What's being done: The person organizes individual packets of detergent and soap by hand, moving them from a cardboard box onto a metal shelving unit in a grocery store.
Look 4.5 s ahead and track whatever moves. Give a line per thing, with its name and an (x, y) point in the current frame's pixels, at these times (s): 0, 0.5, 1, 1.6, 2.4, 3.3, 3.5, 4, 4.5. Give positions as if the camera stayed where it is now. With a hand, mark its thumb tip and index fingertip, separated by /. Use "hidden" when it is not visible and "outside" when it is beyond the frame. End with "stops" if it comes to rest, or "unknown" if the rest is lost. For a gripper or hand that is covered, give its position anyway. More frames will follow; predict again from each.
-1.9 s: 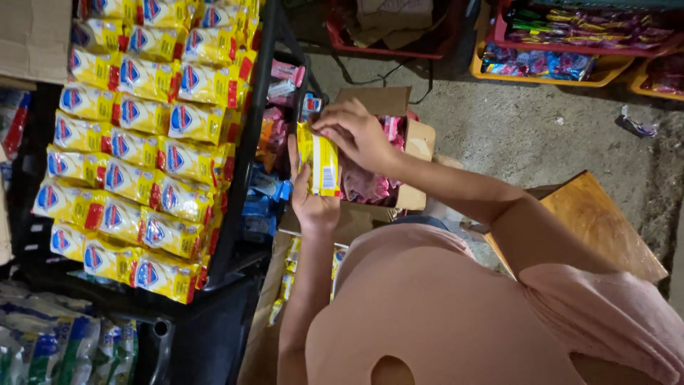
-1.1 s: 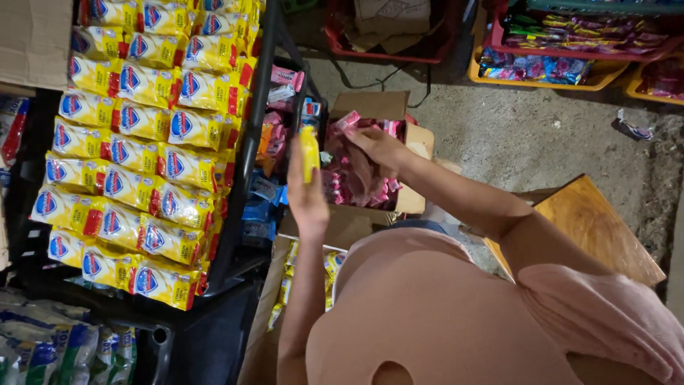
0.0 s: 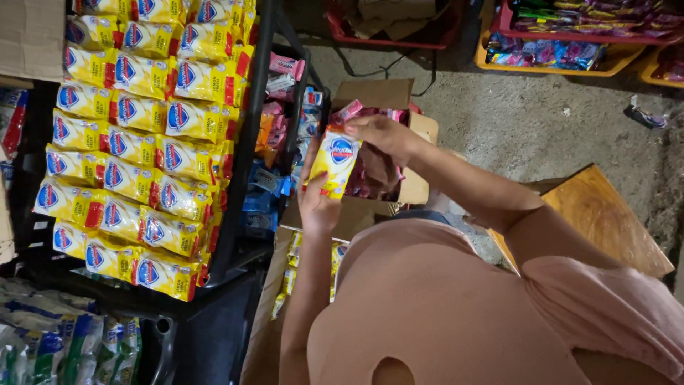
yellow Safeguard soap packet: (336, 163) (339, 168) (322, 159) (320, 158) (328, 161) (334, 172) (335, 172) (337, 192) (321, 172)
brownish-pink wiping cloth: (376, 169) (376, 152) (325, 153) (328, 154) hidden (371, 162) (375, 157) (371, 172) (382, 139)
left hand: (328, 169)/(317, 141) (334, 181)/(323, 149) (292, 172)/(304, 151) (281, 182)/(305, 151) (313, 171)/(304, 146) (316, 176)/(311, 155) (320, 177)/(314, 157) (316, 178)/(328, 153) (310, 168)/(309, 153)
right hand: (342, 133)/(337, 134) (342, 141)/(342, 134) (316, 170)/(311, 158) (311, 174)/(303, 168) (320, 164)/(310, 159) (334, 144)/(328, 144) (332, 152)/(329, 143) (327, 170)/(323, 166) (308, 159)/(304, 149)

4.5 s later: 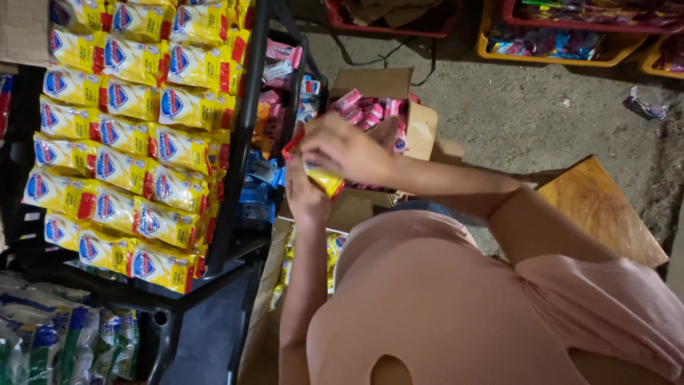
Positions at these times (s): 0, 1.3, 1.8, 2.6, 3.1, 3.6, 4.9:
yellow Safeguard soap packet: (317, 169) (314, 179) (304, 184) (311, 199) (309, 187) (292, 156) outside
brownish-pink wiping cloth: (381, 137) (349, 168) (357, 187) (337, 213) (341, 179) (347, 177) (310, 48)
left hand: (306, 166)/(306, 150) (269, 161)/(290, 149) (257, 169)/(279, 158) (253, 191)/(274, 158) (302, 184)/(280, 158) (262, 147)/(268, 138) (253, 7)/(240, 2)
right hand: (304, 157)/(301, 146) (310, 137)/(306, 133) (302, 154)/(299, 151) (275, 183)/(272, 179) (284, 141)/(281, 131) (328, 166)/(320, 151) outside

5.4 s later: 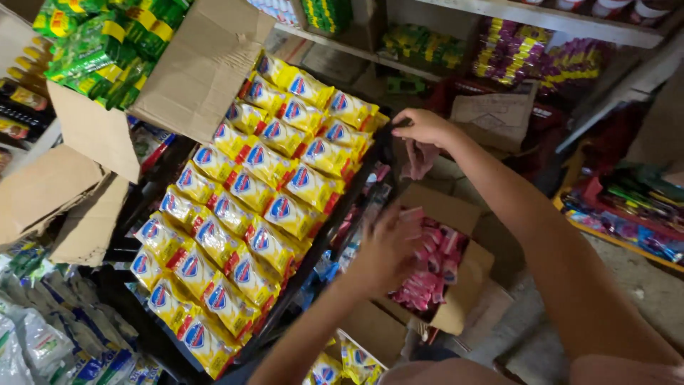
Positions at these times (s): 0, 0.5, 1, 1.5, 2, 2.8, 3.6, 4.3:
brownish-pink wiping cloth: (418, 156) (399, 175) (387, 159) (385, 161) (394, 164) (385, 188) (390, 256) (356, 162)
left hand: (419, 264)/(424, 237) (377, 327)/(379, 308) (360, 324)/(361, 311) (360, 323)/(361, 309) (363, 323)/(363, 310) (363, 324)/(364, 311) (370, 336)/(371, 318) (352, 345)/(352, 326)
right hand: (393, 131)/(397, 122) (375, 117)/(378, 121) (372, 112)/(382, 121) (374, 119)/(382, 123) (378, 128)/(382, 126) (353, 148)/(346, 129) (363, 199)/(361, 182) (340, 132)/(318, 119)

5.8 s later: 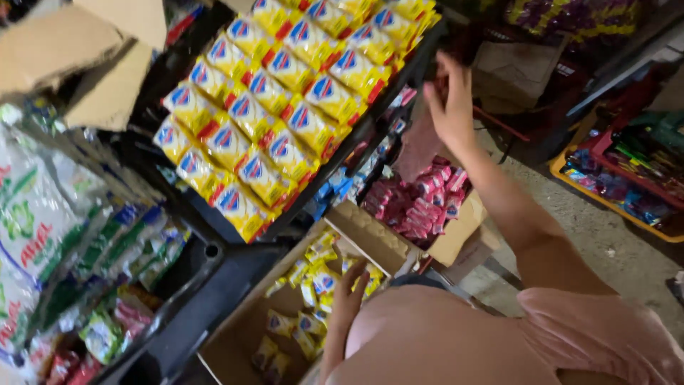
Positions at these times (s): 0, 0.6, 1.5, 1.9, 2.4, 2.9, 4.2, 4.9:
yellow Safeguard soap packet: hidden hidden hidden hidden hidden hidden (334, 280) (329, 256)
brownish-pink wiping cloth: (419, 144) (375, 274) (356, 283) (353, 283) (367, 282) (385, 259) (352, 269) (308, 232)
left hand: (367, 278)/(365, 263) (384, 287)/(375, 271) (349, 298)/(347, 294) (349, 292)/(346, 298) (370, 294)/(356, 278) (366, 283)/(362, 279) (343, 282)/(341, 279) (284, 252)/(307, 231)
right hand: (424, 90)/(438, 59) (353, 243)/(340, 223) (349, 109)/(315, 103) unknown

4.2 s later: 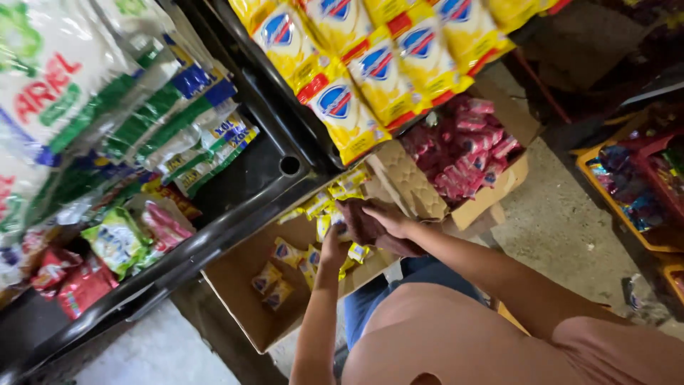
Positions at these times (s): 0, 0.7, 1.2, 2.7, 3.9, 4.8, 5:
yellow Safeguard soap packet: (339, 221) (392, 223) (409, 200) (447, 196) (493, 179) (466, 171) (485, 155)
brownish-pink wiping cloth: (374, 226) (392, 194) (437, 224) (498, 167) (521, 220) (532, 147) (485, 177)
left hand: (347, 227)/(346, 224) (353, 206)/(370, 181) (399, 222)/(381, 170) (402, 170)/(438, 160) (447, 190)/(456, 138) (433, 158)/(462, 161) (432, 151)/(468, 150)
right hand: (360, 208)/(358, 208) (385, 205)/(396, 198) (420, 215)/(437, 224) (485, 160)/(497, 168) (518, 180)/(505, 170) (509, 167)/(516, 158) (461, 200)/(469, 189)

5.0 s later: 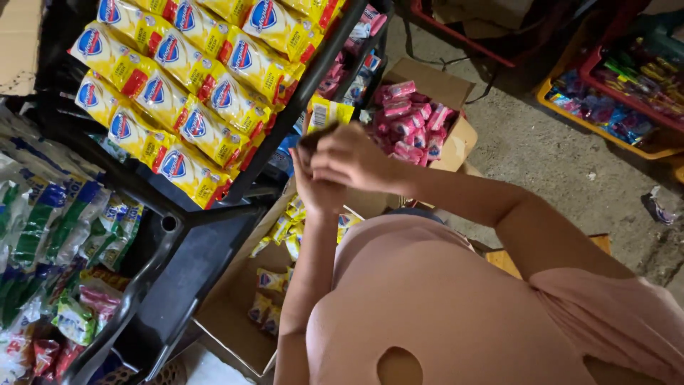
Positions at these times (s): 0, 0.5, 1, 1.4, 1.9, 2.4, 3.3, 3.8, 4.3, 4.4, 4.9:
yellow Safeguard soap packet: (326, 126) (330, 129) (322, 146) (325, 142) (323, 144) (335, 135) (323, 136) (324, 141) (317, 154) (323, 142) (316, 143)
brownish-pink wiping cloth: (317, 143) (315, 154) (320, 127) (320, 100) (322, 125) (328, 153) (332, 157) (327, 141) (315, 120) (310, 147) (354, 170)
left hand: (283, 143)/(311, 129) (286, 142)/(315, 134) (287, 147)/(311, 141) (291, 150)/(313, 144) (287, 143)/(311, 138) (293, 148)/(315, 146) (274, 146)/(308, 144) (288, 151)/(314, 144) (285, 156)/(305, 148) (286, 157)/(304, 147) (282, 148)/(291, 126)
right hand: (310, 168)/(310, 157) (318, 166)/(319, 158) (317, 141)/(321, 135) (318, 118)/(320, 113) (316, 145)/(319, 137) (326, 160)/(323, 152) (326, 178)/(323, 170) (321, 160)/(321, 157) (319, 138)/(318, 130) (311, 163)/(310, 157) (340, 139)/(327, 135)

